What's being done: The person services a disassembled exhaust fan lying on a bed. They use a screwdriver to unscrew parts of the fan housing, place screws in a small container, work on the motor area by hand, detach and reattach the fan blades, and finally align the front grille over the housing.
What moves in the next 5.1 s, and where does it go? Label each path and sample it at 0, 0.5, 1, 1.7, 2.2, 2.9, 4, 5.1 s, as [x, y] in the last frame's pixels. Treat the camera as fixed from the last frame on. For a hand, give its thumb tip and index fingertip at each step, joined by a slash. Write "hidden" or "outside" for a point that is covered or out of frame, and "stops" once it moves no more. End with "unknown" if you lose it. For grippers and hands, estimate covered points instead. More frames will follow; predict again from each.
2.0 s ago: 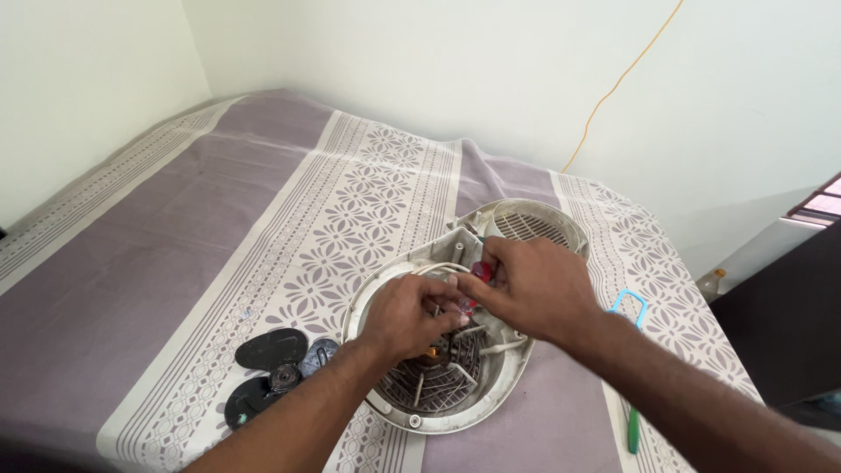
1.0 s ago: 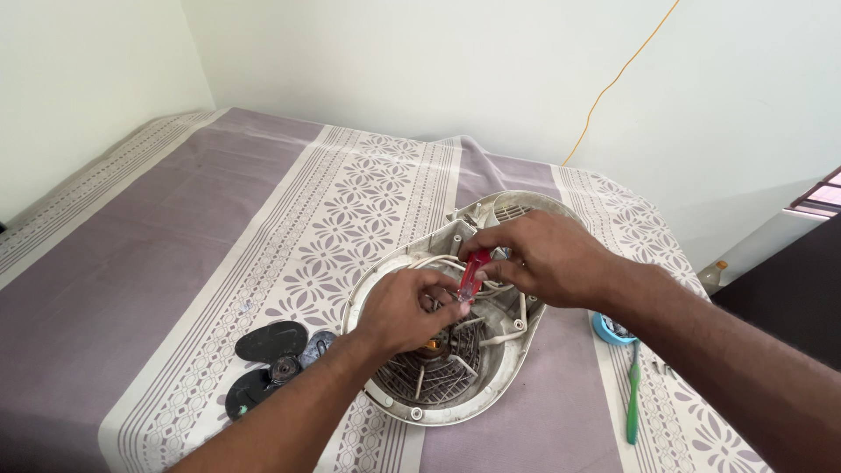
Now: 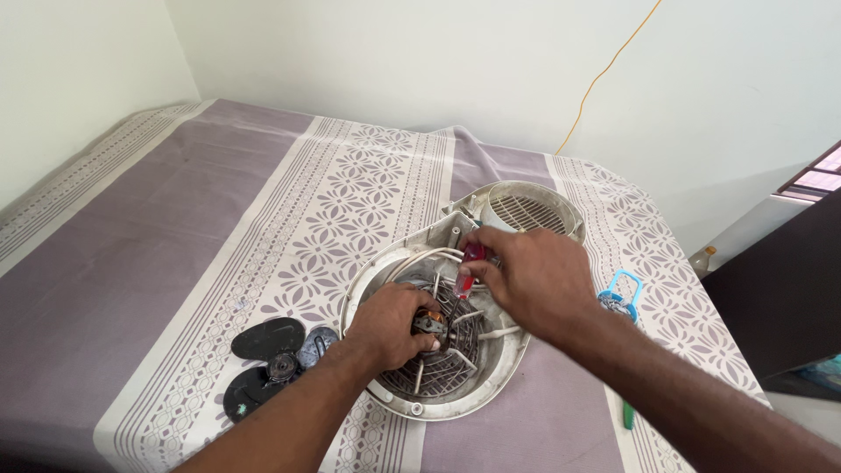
red-handled screwdriver: [464, 285] [461, 284] [464, 287] [465, 285] [471, 280] [474, 276] [502, 222] [576, 269]
left hand: [434, 349]/[431, 314] [438, 349]/[432, 314] [440, 353]/[432, 319] [441, 348]/[432, 314] [437, 331]/[431, 305] [452, 288]/[458, 275] [482, 221]/[487, 250] [558, 286]/[551, 264]
right hand: [467, 271]/[477, 252] [457, 264]/[451, 250] [462, 263]/[469, 253] [466, 260]/[480, 255] [474, 258]/[486, 252] [472, 259]/[482, 253] [529, 205]/[520, 196] [555, 314]/[550, 311]

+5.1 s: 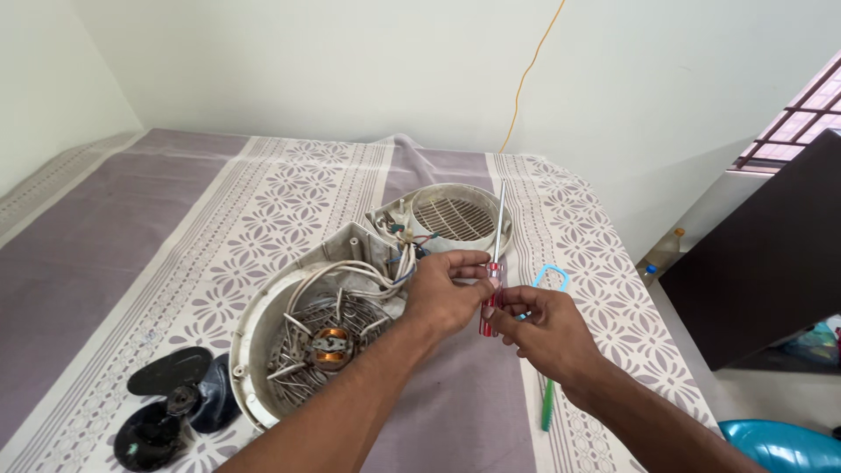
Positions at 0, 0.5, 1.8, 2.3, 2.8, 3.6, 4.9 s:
red-handled screwdriver: [494, 269] [498, 321] [487, 348] [487, 345] [493, 348] [496, 370] [496, 370]
white fan housing with motor: [328, 331] [328, 331] [328, 331] [328, 331] [328, 331] [333, 330] [355, 345]
left hand: [492, 286]/[487, 264] [484, 347]/[484, 329] [482, 396]/[474, 362] [486, 391]/[472, 364] [498, 386]/[486, 364] [441, 305]/[437, 287] [400, 294]/[398, 274]
right hand: [487, 315]/[488, 312] [489, 356]/[496, 362] [479, 380]/[490, 386] [475, 380]/[490, 385] [491, 376]/[506, 371] [454, 300]/[453, 282] [473, 289]/[479, 287]

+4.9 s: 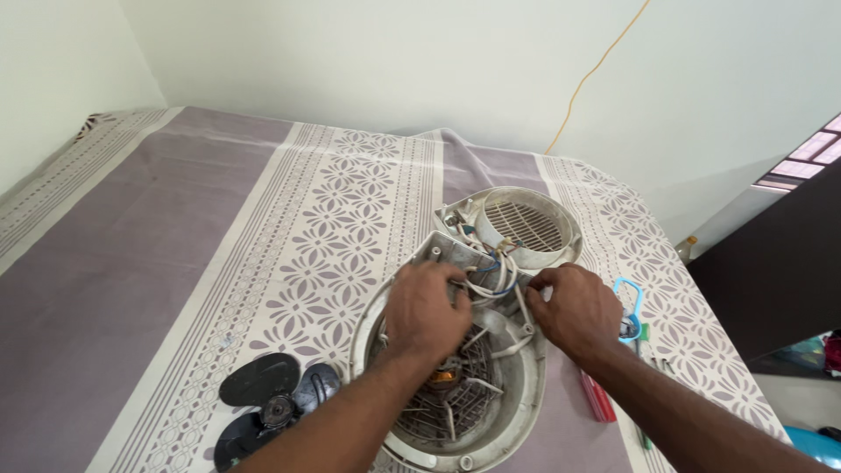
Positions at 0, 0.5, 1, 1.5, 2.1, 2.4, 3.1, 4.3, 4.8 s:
white fan housing with motor: [451, 357] [457, 353] [461, 352] [463, 350] [462, 350] [461, 351] [455, 351] [418, 356] [438, 368]
left hand: [463, 299]/[458, 278] [421, 291]/[411, 256] [422, 292]/[410, 258] [422, 288]/[413, 255] [421, 291]/[412, 255] [421, 293]/[409, 258] [415, 292]/[401, 257] [382, 247]/[374, 259] [423, 210]/[407, 217]
right hand: [531, 296]/[534, 293] [540, 296]/[538, 292] [537, 294]/[544, 291] [544, 285]/[549, 289] [539, 289]/[541, 288] [547, 299]/[539, 292] [536, 296]/[532, 280] [507, 269]/[490, 284] [523, 281]/[499, 296]

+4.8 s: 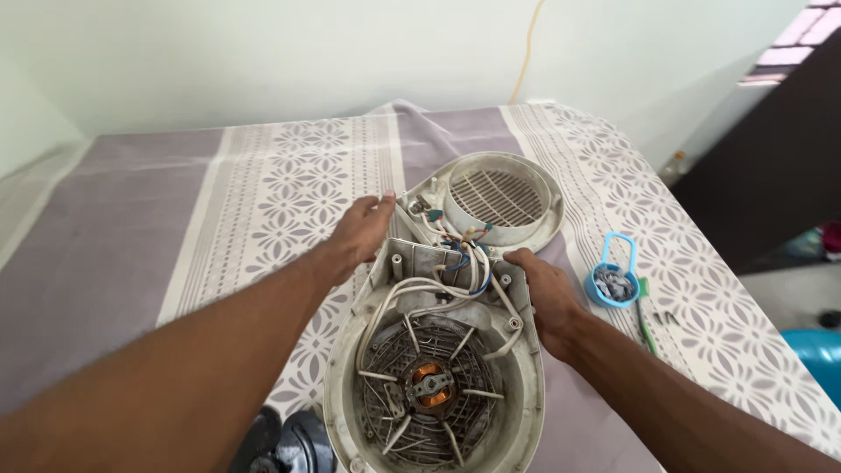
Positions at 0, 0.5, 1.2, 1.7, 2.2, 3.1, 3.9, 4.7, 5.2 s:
white fan housing with motor: [434, 368] [437, 386] [451, 379] [427, 376] [418, 375] [403, 366] [386, 360] [382, 357] [378, 355]
white front grille cover: [489, 205] [485, 215] [435, 198] [385, 199] [384, 200] [380, 194] stops
small metal screw: hidden hidden hidden hidden hidden hidden [601, 287] [647, 306] [675, 320]
left hand: [389, 195]/[376, 203] [425, 208]/[398, 194] [391, 226]/[365, 240] [345, 230]/[321, 248] [338, 229]/[313, 242] [306, 280]/[284, 282] [288, 278]/[274, 282] [281, 281]/[274, 287] [277, 282]/[270, 292]
right hand: [508, 253]/[487, 271] [514, 268]/[486, 282] [493, 249]/[477, 238] [438, 237]/[429, 237] [461, 231]/[439, 247] [472, 295]/[464, 282] [582, 281]/[586, 271] [636, 315]/[639, 303] [671, 241]/[670, 242]

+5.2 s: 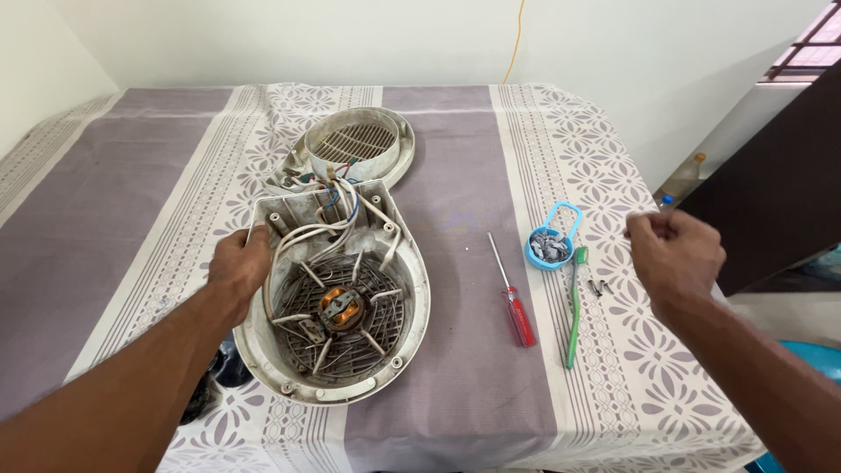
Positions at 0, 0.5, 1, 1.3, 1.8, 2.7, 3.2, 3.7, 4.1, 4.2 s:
white fan housing with motor: [335, 294] [344, 293] [344, 295] [370, 292] [374, 291] [365, 293] stops
black three-blade fan impeller: [217, 372] [217, 372] [217, 372] [217, 372] [217, 372] [217, 372] [217, 372] [233, 344] [239, 341] [239, 341]
left hand: [263, 227]/[260, 238] [244, 239]/[243, 250] [264, 269]/[260, 252] [293, 261]/[289, 244] [307, 263]/[304, 244] [251, 280]/[256, 266] [211, 318]/[218, 304] [232, 341]/[241, 338] [237, 339]/[247, 337] [238, 338]/[247, 336]
right hand: [635, 223]/[638, 225] [436, 216]/[446, 198] [425, 246]/[424, 223] [451, 245]/[451, 224] [459, 246]/[466, 229] [370, 248]/[385, 209] [312, 284]/[329, 243] [313, 319]/[337, 269] [316, 319]/[339, 281] [317, 318]/[340, 281]

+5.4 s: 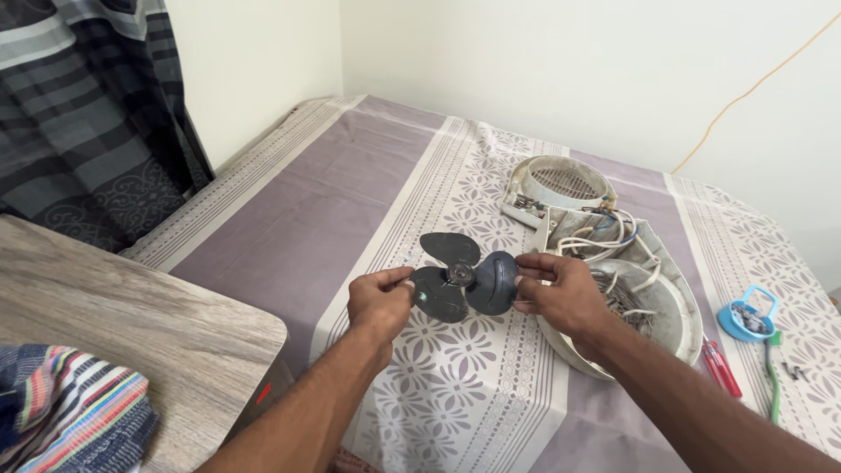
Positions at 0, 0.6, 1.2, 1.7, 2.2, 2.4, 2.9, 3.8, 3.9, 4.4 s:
black three-blade fan impeller: [460, 275] [460, 272] [539, 268] [629, 295] [606, 300] [605, 301] [608, 299] [604, 298] stops
left hand: [410, 286]/[410, 273] [408, 282]/[410, 267] [459, 271]/[460, 257] [535, 291]/[534, 276] [517, 303]/[516, 288] [519, 308]/[517, 289] [517, 309]/[520, 288] [520, 311]/[518, 291] [520, 312]/[517, 290] [519, 311]/[511, 286]
right hand: [519, 283]/[516, 264] [522, 276]/[517, 259] [577, 272]/[567, 256] [652, 308]/[642, 293] [628, 317]/[624, 298] [627, 318]/[624, 300] [630, 314]/[624, 297] [625, 315]/[618, 289] [624, 315]/[616, 289] [624, 323]/[621, 301]

